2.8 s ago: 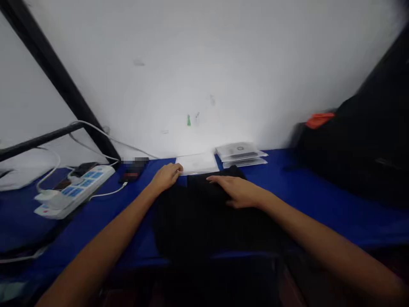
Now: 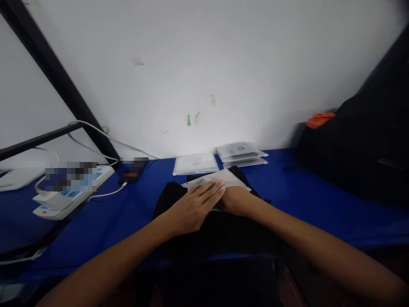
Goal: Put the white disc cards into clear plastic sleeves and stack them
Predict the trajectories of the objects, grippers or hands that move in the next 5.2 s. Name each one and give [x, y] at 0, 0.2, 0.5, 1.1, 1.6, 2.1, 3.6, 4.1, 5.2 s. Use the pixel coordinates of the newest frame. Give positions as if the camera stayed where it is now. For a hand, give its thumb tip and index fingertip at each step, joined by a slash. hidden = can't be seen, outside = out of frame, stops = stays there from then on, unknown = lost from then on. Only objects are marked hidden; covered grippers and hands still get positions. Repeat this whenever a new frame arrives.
clear plastic sleeve with white printed front: [216, 181] [216, 182] [215, 179] [212, 181] [212, 178] [228, 143] [240, 143] stops
black socks: hidden [215, 199] [215, 185] [214, 183] [212, 179] [229, 147] hidden hidden hidden
black socks: hidden hidden hidden hidden hidden hidden [213, 201] [213, 188] [214, 188]
left hand: [206, 209]/[228, 189] [206, 207]/[224, 184] [202, 194]/[201, 193] [201, 194]/[205, 194] [189, 180]/[190, 181] [199, 190]/[199, 184] [185, 214]/[200, 202] [186, 196]/[192, 176] [193, 197]/[194, 183]

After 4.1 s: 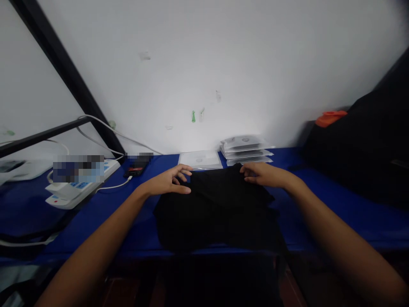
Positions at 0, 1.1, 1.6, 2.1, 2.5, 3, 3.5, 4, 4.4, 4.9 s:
black socks: [216, 184] [216, 185] [216, 172] [214, 183] [214, 184] [214, 184] [214, 184] [210, 182] [215, 184] [212, 184]
left hand: [189, 191]/[195, 172] [195, 192]/[197, 178] [193, 175]/[192, 158] [183, 177]/[180, 173] [175, 181]/[175, 175] [182, 192]/[184, 189] [175, 195]/[168, 191] [174, 159]/[160, 146] [197, 181]/[198, 174] [192, 185]/[176, 189]
right hand: [247, 179]/[241, 175] [241, 175]/[233, 170] [242, 162]/[239, 160] [241, 174]/[242, 176] [239, 180]/[239, 177] [238, 180]/[239, 178] [237, 180]/[239, 179] [237, 190]/[237, 178] stops

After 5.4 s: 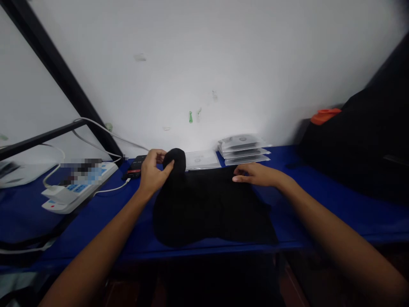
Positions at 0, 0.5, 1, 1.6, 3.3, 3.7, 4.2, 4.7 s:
clear plastic sleeve with white printed front: [200, 159] [200, 159] [200, 159] [198, 158] [214, 180] [217, 181] [218, 177] [223, 178]
black socks: [210, 183] [214, 183] [210, 185] [209, 192] [216, 203] [219, 195] [220, 183] [223, 182]
left hand: [172, 160]/[167, 155] [191, 189]/[196, 184] [196, 178]/[196, 175] [180, 169]/[188, 167] [214, 214]/[230, 185] [205, 202]/[221, 186] [203, 192]/[211, 187] [206, 196]/[211, 197]
right hand: [234, 180]/[236, 178] [231, 183]/[231, 173] [223, 198]/[209, 187] [228, 207]/[202, 193] [218, 198]/[207, 192] [213, 197]/[215, 192] [214, 188]/[213, 177] [211, 198]/[208, 197]

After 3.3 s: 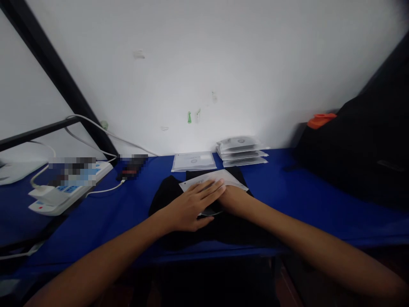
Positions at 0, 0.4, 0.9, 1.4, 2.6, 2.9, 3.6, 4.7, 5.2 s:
clear plastic sleeve with white printed front: [213, 182] [215, 184] [216, 181] [222, 182] [225, 151] [239, 137] [243, 135] stops
black socks: [213, 206] [216, 198] [218, 186] [222, 184] [226, 152] hidden hidden hidden hidden
black socks: hidden hidden hidden hidden [217, 213] [217, 213] [207, 207] [210, 195] [210, 186]
left hand: [212, 217]/[229, 188] [203, 205]/[219, 188] [201, 194]/[209, 189] [204, 198]/[209, 200] [197, 189]/[194, 174] [206, 248]/[208, 224] [194, 217]/[204, 210] [187, 197]/[188, 185] [189, 194]/[187, 191]
right hand: [216, 200]/[205, 194] [210, 200]/[212, 194] [213, 191]/[211, 179] [209, 201]/[206, 200] [248, 156]/[240, 140] [257, 146]/[246, 134] [220, 224]/[217, 215] [237, 186]/[230, 178] [236, 179]/[240, 180]

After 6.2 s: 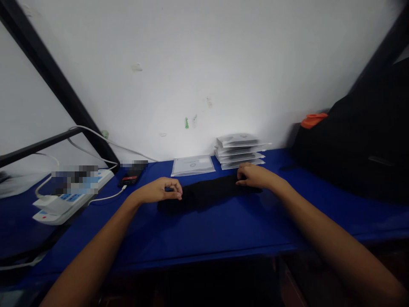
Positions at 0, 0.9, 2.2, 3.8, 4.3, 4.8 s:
clear plastic sleeve with white printed front: [193, 165] [193, 165] [193, 165] [205, 171] [199, 177] [211, 185]
black socks: [208, 190] [198, 185] [192, 184] [202, 193] [206, 197] [214, 203]
left hand: [182, 196]/[182, 196] [173, 170]/[167, 158] [188, 201]/[193, 185] [192, 194]/[204, 178] [192, 201]/[209, 178] [210, 217]/[223, 187]
right hand: [238, 183]/[240, 182] [217, 196]/[214, 189] [220, 190]/[218, 184] [219, 198]/[200, 191] [216, 203]/[202, 185] [213, 204]/[206, 199]

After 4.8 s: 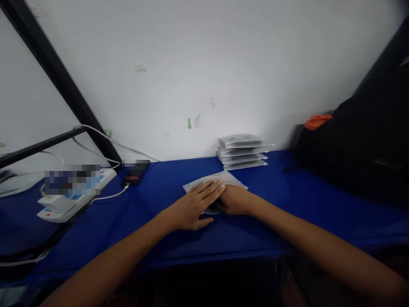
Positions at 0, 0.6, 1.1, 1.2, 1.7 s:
black socks: [217, 204] [218, 189] [214, 180] [213, 179] [210, 186]
left hand: [212, 217]/[226, 188] [205, 196]/[207, 197] [199, 188]/[198, 192] [195, 184]/[193, 188] [200, 190]/[199, 183]
right hand: [215, 204]/[208, 199] [213, 200]/[207, 189] [228, 175]/[224, 175] [237, 166]/[234, 166] [226, 184]/[219, 177]

